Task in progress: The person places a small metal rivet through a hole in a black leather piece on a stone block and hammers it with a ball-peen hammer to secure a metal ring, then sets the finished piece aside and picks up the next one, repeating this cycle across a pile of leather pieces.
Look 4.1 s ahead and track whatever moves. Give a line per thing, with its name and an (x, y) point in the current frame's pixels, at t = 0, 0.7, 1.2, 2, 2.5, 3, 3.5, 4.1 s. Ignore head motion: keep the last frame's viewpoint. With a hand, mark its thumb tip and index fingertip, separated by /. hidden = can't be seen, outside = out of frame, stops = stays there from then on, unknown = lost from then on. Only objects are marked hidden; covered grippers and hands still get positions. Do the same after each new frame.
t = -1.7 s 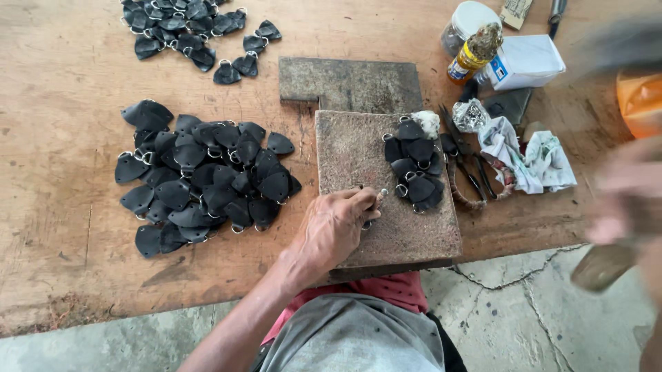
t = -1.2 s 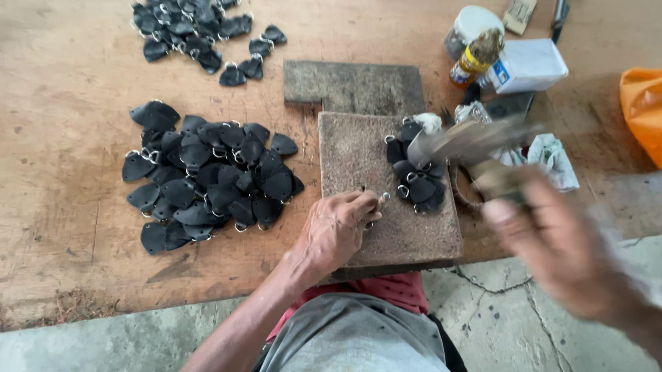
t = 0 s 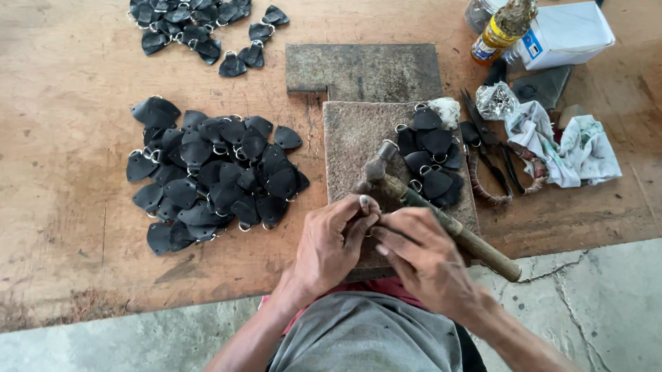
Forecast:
ball-peen hammer: (440, 219) (440, 219) (438, 216) (527, 190) (460, 199) (456, 222) stops
slim metal punch: (366, 208) (347, 209) (351, 192) (383, 203) (377, 206) (333, 199) (365, 202) (373, 225)
black leather piece with ring: hidden (366, 214) (372, 215) (375, 222) (374, 224) (362, 213) (369, 219) (378, 227)
left hand: (370, 217)/(370, 210) (349, 217)/(348, 202) (366, 206)/(359, 199) (378, 215)/(380, 203) (377, 212)/(376, 208) (328, 194)/(336, 190) (378, 216)/(362, 212) (385, 249)/(369, 215)
right hand: (384, 247)/(378, 226) (377, 245)/(382, 228) (400, 206)/(413, 181) (526, 226)/(512, 204) (461, 224)/(470, 203) (421, 215)/(423, 180) (383, 250)/(377, 234) (403, 236)/(405, 228)

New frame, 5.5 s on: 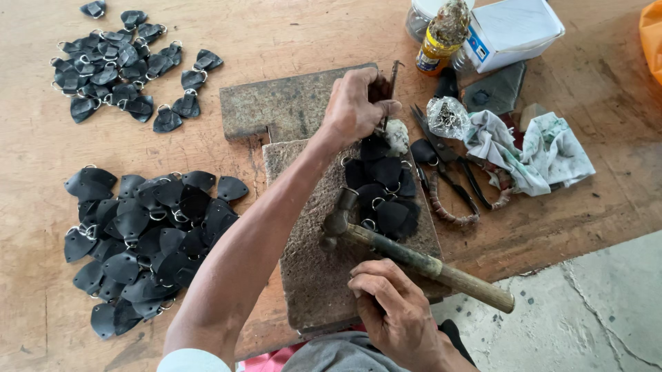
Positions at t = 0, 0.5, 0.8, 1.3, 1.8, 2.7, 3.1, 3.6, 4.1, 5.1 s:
ball-peen hammer: (416, 260) (416, 260) (418, 261) (420, 250) (423, 248) (407, 209) (456, 213) (445, 245) (395, 260) (450, 232)
slim metal punch: (391, 91) (367, 81) (337, 105) (274, 156) (317, 225) (299, 238) (304, 242) (325, 258) (325, 250) (324, 235)
black leather piece with ring: (356, 174) (356, 174) (357, 174) (315, 185) (317, 274) (313, 273) (316, 271) (322, 269) stops
left hand: (397, 106)/(388, 97) (371, 103)/(379, 93) (350, 161)/(345, 147) (317, 182)/(286, 173) (322, 246)/(304, 238) (315, 257)/(302, 250) (319, 258)/(309, 251) (329, 266)/(322, 259) (325, 270)/(324, 261) (338, 245)/(332, 241)
right hand: (356, 292)/(354, 284) (359, 291)/(357, 283) (360, 272)/(360, 260) (374, 242)/(372, 222) (376, 239)/(375, 219) (394, 215)/(410, 206) (433, 228)/(453, 215) (443, 268)/(433, 245) (410, 291)/(418, 271) (439, 251)/(428, 238)

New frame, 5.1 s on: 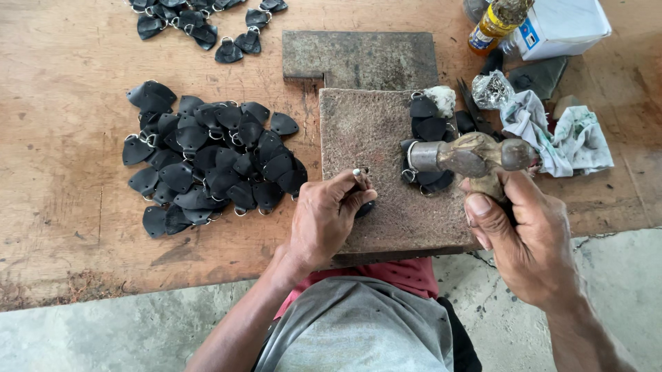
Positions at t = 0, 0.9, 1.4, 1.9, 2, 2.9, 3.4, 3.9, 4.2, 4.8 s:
ball-peen hammer: (486, 186) (449, 206) (480, 175) (464, 175) stops
slim metal punch: (361, 182) (308, 188) (280, 191) (336, 212) (331, 212) (313, 216) (312, 212) (308, 210) (322, 197) (357, 171)
black leather piece with ring: (364, 208) (361, 205) (359, 204) (359, 204) (359, 204) (360, 202) (371, 197) stops
left hand: (374, 192)/(367, 188) (373, 196)/(381, 192) (293, 191)/(294, 192) (347, 232)/(338, 230) (350, 226)/(337, 231) (329, 222)/(327, 220) (330, 219)/(326, 220) (321, 213)/(319, 217) (340, 206)/(334, 204) (371, 189)/(361, 183)
right hand: (474, 201)/(462, 192) (467, 238)/(470, 233) (429, 173)/(423, 133) (419, 236)/(396, 219) (444, 229)/(439, 231) (360, 199)/(353, 189) (407, 235)/(406, 189) (428, 257)/(408, 249) (406, 241)/(411, 213) (388, 242)/(380, 221)

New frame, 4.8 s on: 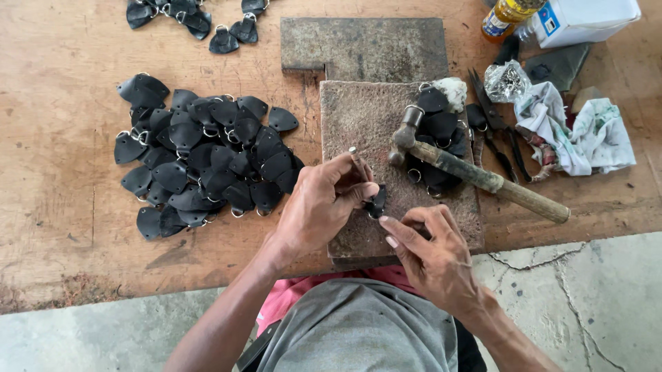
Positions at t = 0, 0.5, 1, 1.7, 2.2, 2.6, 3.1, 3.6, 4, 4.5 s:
ball-peen hammer: (474, 175) (474, 175) (474, 175) (476, 176) (578, 166) (456, 201) (556, 183) (553, 183) (459, 184) (476, 207)
slim metal punch: (360, 169) (360, 174) (366, 182) (378, 189) (384, 189) (383, 194) (391, 187) (394, 189) (329, 164) (374, 195)
black leather piece with ring: (375, 203) (376, 202) (377, 202) (376, 210) (376, 212) (376, 210) (378, 209) (380, 209) (355, 180) (372, 215)
left hand: (375, 188)/(364, 181) (374, 191)/(364, 184) (378, 197)/(370, 191) (380, 201)/(376, 195) (383, 197)/(380, 193) (377, 197)/(385, 191) (381, 195)/(385, 191) (383, 197)/(387, 193) (325, 158)/(339, 159) (370, 209)/(376, 197)
right hand: (392, 242)/(384, 220) (394, 244)/(377, 221) (394, 247)/(382, 234) (423, 171)/(438, 147) (568, 195)/(555, 169) (464, 231)/(470, 225) (490, 224)/(483, 215) (494, 228)/(497, 216) (448, 194)/(453, 163) (428, 209)/(427, 178)

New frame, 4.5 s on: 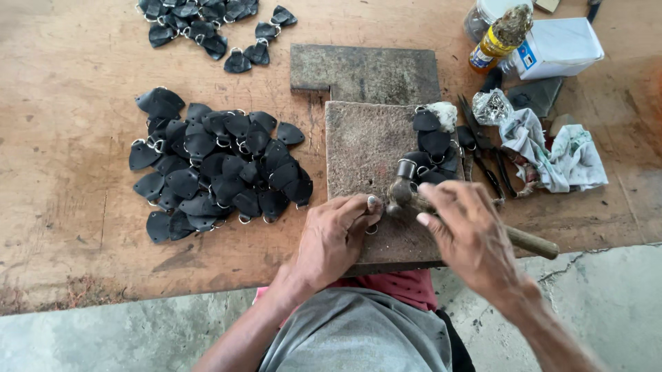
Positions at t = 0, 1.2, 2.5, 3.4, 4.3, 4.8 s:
ball-peen hammer: (468, 220) (454, 224) (467, 219) (470, 217) (604, 236) (422, 206)
slim metal punch: (372, 207) (312, 190) (345, 190) (360, 203) (373, 209) (337, 187)
black leather piece with ring: (371, 224) (321, 200) (308, 173) stops
black leather piece with ring: (425, 121) (422, 123) (367, 210) (369, 211) (372, 209) (366, 209)
left hand: (369, 219)/(375, 208) (336, 215)/(309, 192) (360, 207)/(355, 202) (365, 213)/(359, 209) (358, 216)/(368, 210) (354, 201)/(341, 197)
right hand: (423, 222)/(421, 192) (419, 137)/(427, 109) (419, 221)/(432, 181) (422, 215)/(430, 189) (496, 276)/(482, 259) (401, 177)/(394, 179)

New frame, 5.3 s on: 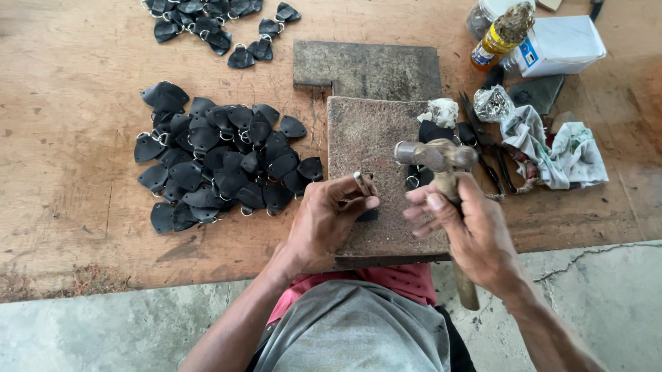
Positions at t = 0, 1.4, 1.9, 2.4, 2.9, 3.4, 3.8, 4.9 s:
ball-peen hammer: (453, 212) (461, 207) (459, 186) (456, 180) (456, 180) (456, 180) (456, 180) (460, 185)
slim metal punch: (363, 186) (378, 198) (332, 218) (427, 315) (327, 217) (361, 176) (362, 175) (374, 188)
black leather piece with ring: (368, 213) hidden (361, 209) (377, 193) (367, 206) (372, 208) stops
left hand: (376, 201)/(370, 194) (379, 204)/(373, 197) (346, 226)/(344, 230) (418, 336)/(412, 321) (344, 237)/(338, 236) (371, 193)/(363, 189) (373, 194)/(362, 188) (376, 201)/(372, 196)
right hand: (437, 195)/(427, 192) (449, 224)/(455, 206) (408, 183)/(401, 159) (387, 197)/(390, 191) (380, 236)/(386, 223) (372, 252)/(370, 225) (374, 251)/(371, 225) (420, 166)/(433, 155)

